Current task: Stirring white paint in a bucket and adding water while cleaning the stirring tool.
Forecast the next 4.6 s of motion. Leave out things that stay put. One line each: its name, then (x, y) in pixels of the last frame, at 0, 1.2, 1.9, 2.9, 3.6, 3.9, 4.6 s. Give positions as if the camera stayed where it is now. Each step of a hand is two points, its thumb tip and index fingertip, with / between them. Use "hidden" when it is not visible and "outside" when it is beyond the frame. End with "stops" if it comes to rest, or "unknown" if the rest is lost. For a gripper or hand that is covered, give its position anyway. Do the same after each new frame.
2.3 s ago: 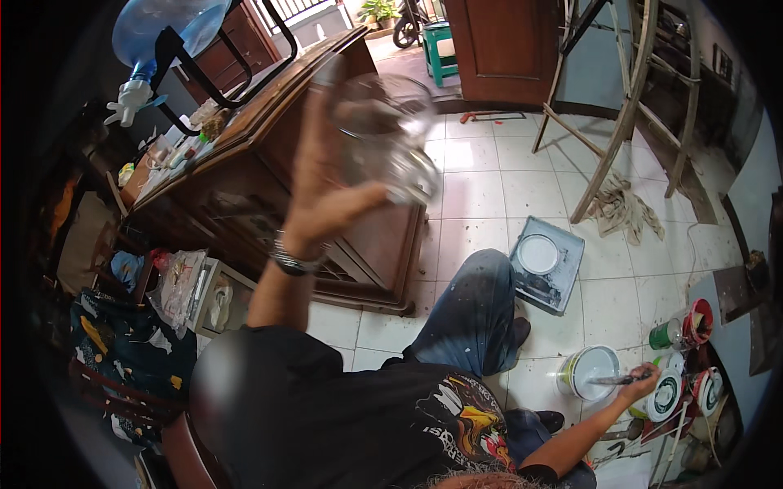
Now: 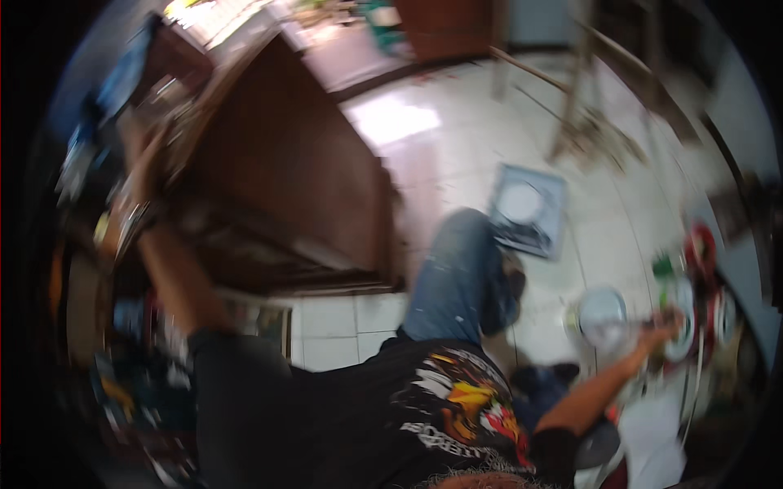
clear drinking glass: (157, 108) (100, 227) (123, 180) hidden hidden hidden hidden
dark-handled paint stirring stick: (634, 324) (627, 313) (630, 318) (644, 335) (631, 308) (617, 304) (629, 307)
left hand: (153, 128)/(152, 123) (108, 216)/(93, 227) (130, 166)/(109, 194) (183, 125)/(181, 123) (200, 228)/(190, 204) (577, 248)/(598, 222) (529, 143)/(530, 128)
right hand: (664, 306)/(662, 303) (670, 300)/(656, 293) (674, 304)/(659, 298) (662, 315)/(671, 311) (670, 293)/(650, 287) (647, 291)/(631, 290) (662, 298)/(641, 293)

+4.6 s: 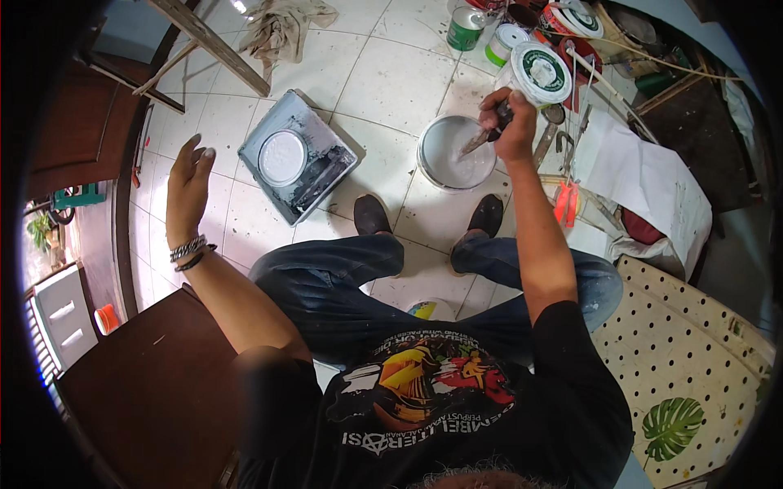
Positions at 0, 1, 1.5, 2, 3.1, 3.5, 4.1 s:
dark-handled paint stirring stick: (485, 134) (508, 144) (502, 148) (487, 127) (473, 126) (477, 124) (483, 143)
left hand: (211, 150)/(201, 132) (292, 137)/(282, 109) (282, 130)/(274, 107) (287, 128)/(279, 106) (297, 126)/(287, 102) (300, 127)/(290, 103) (303, 125)/(293, 102)
right hand: (512, 89)/(483, 106) (556, 111)/(524, 112) (559, 110)/(529, 114) (527, 78)/(501, 89) (488, 68)/(470, 88) (502, 74)/(478, 88) (509, 110)/(487, 117)

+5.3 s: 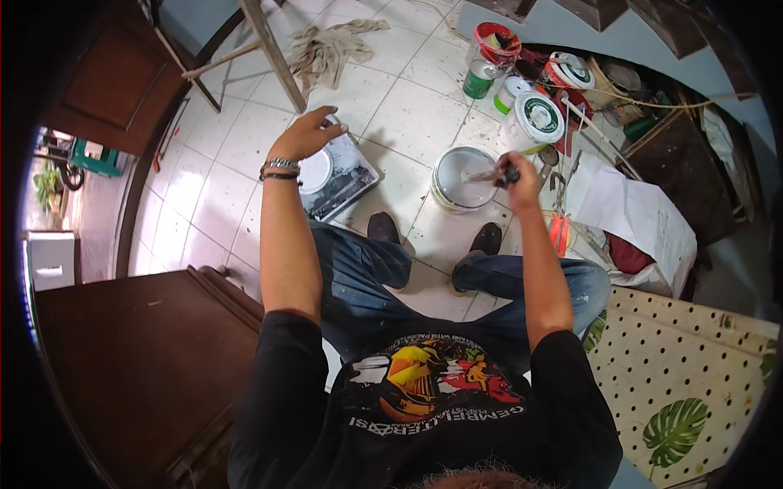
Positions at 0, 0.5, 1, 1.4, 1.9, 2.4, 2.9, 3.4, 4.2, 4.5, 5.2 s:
left hand: (345, 129)/(334, 111) (331, 137)/(325, 115) (342, 155)/(334, 138) (343, 154)/(335, 138) (340, 153)/(334, 136) (344, 152)/(336, 135) (346, 153)/(338, 139) (348, 151)/(339, 133) stops
right hand: (514, 154)/(502, 163) (516, 156)/(502, 166) (520, 145)/(508, 156) (520, 162)/(508, 172) (527, 153)/(516, 166) (523, 162)/(512, 174) (524, 163)/(513, 174) (513, 161)/(505, 173) (533, 123)/(521, 142) (505, 149)/(495, 165) (527, 133)/(516, 152)

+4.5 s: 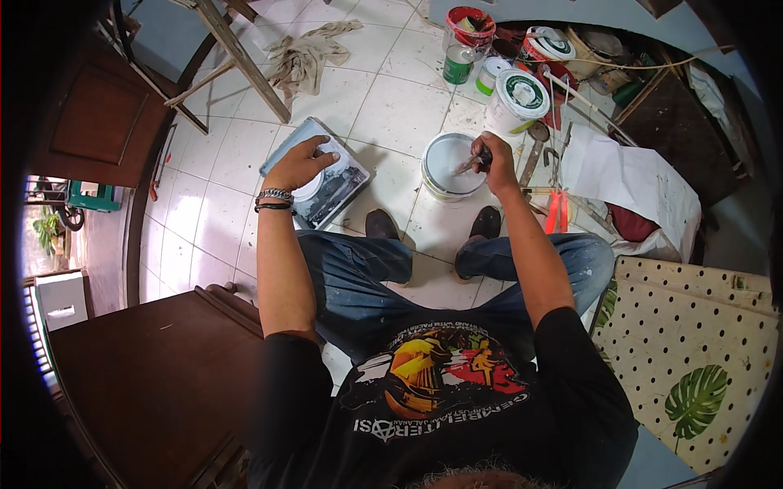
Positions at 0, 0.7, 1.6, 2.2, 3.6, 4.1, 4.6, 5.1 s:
dark-handled paint stirring stick: (472, 161) (482, 149) (484, 145) (476, 141) (472, 151) (475, 152) (474, 149) (468, 147)
right hand: (488, 131)/(480, 149) (506, 112)/(498, 132) (514, 96)/(504, 118) (500, 93)/(497, 106) (463, 129)/(473, 137) (470, 130)/(478, 137) stops

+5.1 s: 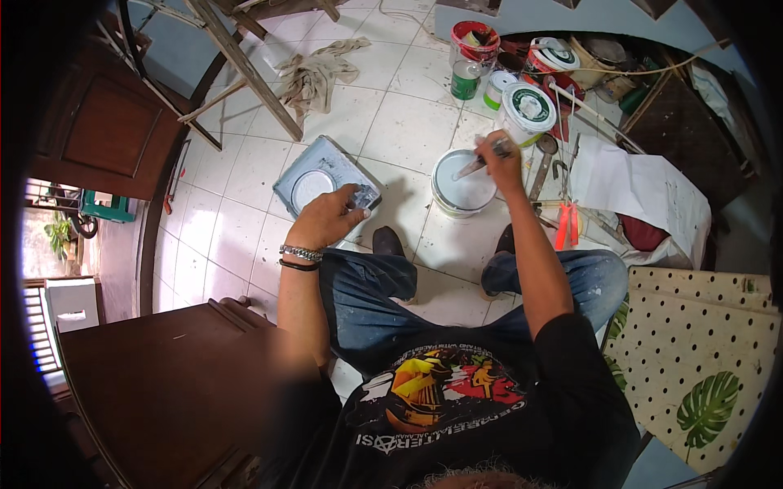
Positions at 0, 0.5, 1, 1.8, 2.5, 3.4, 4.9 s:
dark-handled paint stirring stick: (478, 163) (478, 160) (472, 158) (469, 147) (457, 145) (466, 154) (480, 153)
left hand: (365, 212)/(356, 192) (362, 212)/(356, 192) (362, 212)/(356, 191) (367, 216)/(362, 193) (443, 292)/(439, 279) (450, 286)/(451, 266) (453, 283)/(454, 261)
right hand: (479, 143)/(484, 149) (477, 133)/(482, 140) (465, 127)/(472, 135) (461, 105)/(464, 117) (436, 108)/(448, 122) (446, 119)/(459, 132) (475, 109)/(480, 122)

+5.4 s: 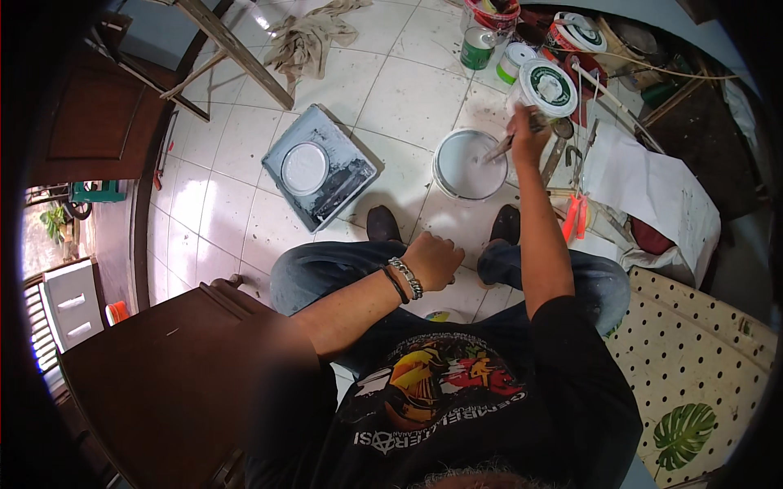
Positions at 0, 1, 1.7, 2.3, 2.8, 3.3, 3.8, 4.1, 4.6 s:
dark-handled paint stirring stick: (507, 143) (512, 145) (496, 146) (490, 154) (507, 147) (496, 151) (515, 139) (504, 158) (513, 142)
left hand: (448, 278)/(452, 255) (450, 279)/(452, 257) (449, 278)/(453, 254) (454, 269)/(453, 247) (465, 273)/(465, 257) (459, 262)/(457, 246) stops
right hand: (517, 96)/(519, 112) (534, 101)/(532, 118) (516, 104)/(516, 119) (515, 108)/(514, 120) (538, 100)/(537, 118) (520, 98)/(519, 118) (548, 95)/(544, 110) (515, 128)/(518, 132) (522, 118)/(527, 120)

